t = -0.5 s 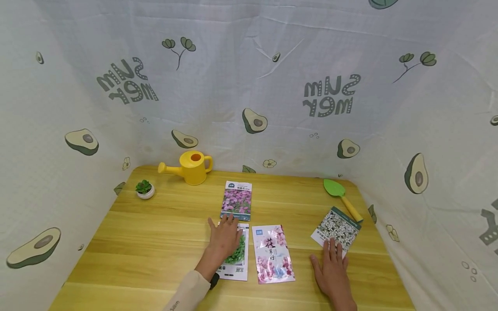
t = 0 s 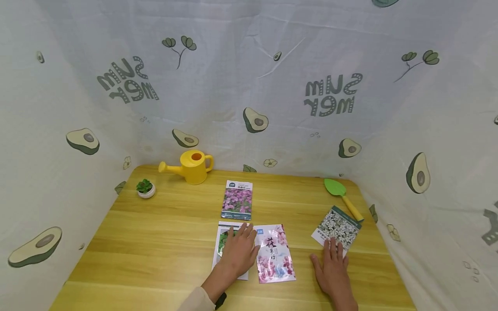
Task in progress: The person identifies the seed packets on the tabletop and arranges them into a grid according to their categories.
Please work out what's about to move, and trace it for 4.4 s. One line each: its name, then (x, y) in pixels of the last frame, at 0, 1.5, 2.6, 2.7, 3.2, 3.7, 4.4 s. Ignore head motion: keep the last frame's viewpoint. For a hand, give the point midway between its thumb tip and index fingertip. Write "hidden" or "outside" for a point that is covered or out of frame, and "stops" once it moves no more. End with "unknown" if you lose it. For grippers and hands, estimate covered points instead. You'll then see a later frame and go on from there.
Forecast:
white flower seed packet: (338, 230) (321, 219) (310, 211) (309, 211) (306, 209) (303, 207) (297, 205)
left hand: (265, 240) (236, 222) unknown
right hand: (329, 249) (318, 239) (311, 232) (310, 231) (307, 228) (305, 227) (301, 223)

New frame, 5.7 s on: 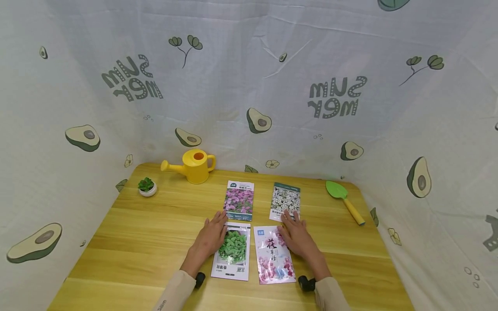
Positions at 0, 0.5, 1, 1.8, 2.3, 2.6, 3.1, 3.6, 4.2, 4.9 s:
white flower seed packet: (286, 203) (281, 203) (277, 202) (273, 203) stops
right hand: (289, 223) (286, 223) (282, 223) (278, 224) (277, 224) (275, 223) (276, 223) (276, 223) (274, 252) (274, 254)

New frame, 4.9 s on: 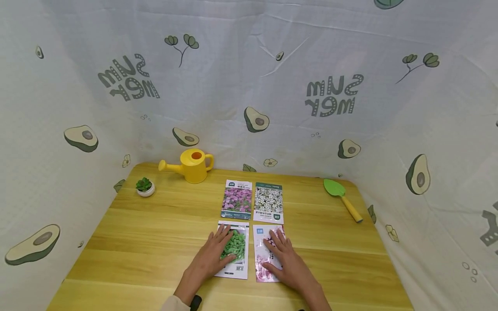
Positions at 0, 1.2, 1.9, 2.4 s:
left hand: (243, 246) (243, 246) (242, 224) (240, 225)
right hand: (272, 253) (272, 254) (279, 227) unknown

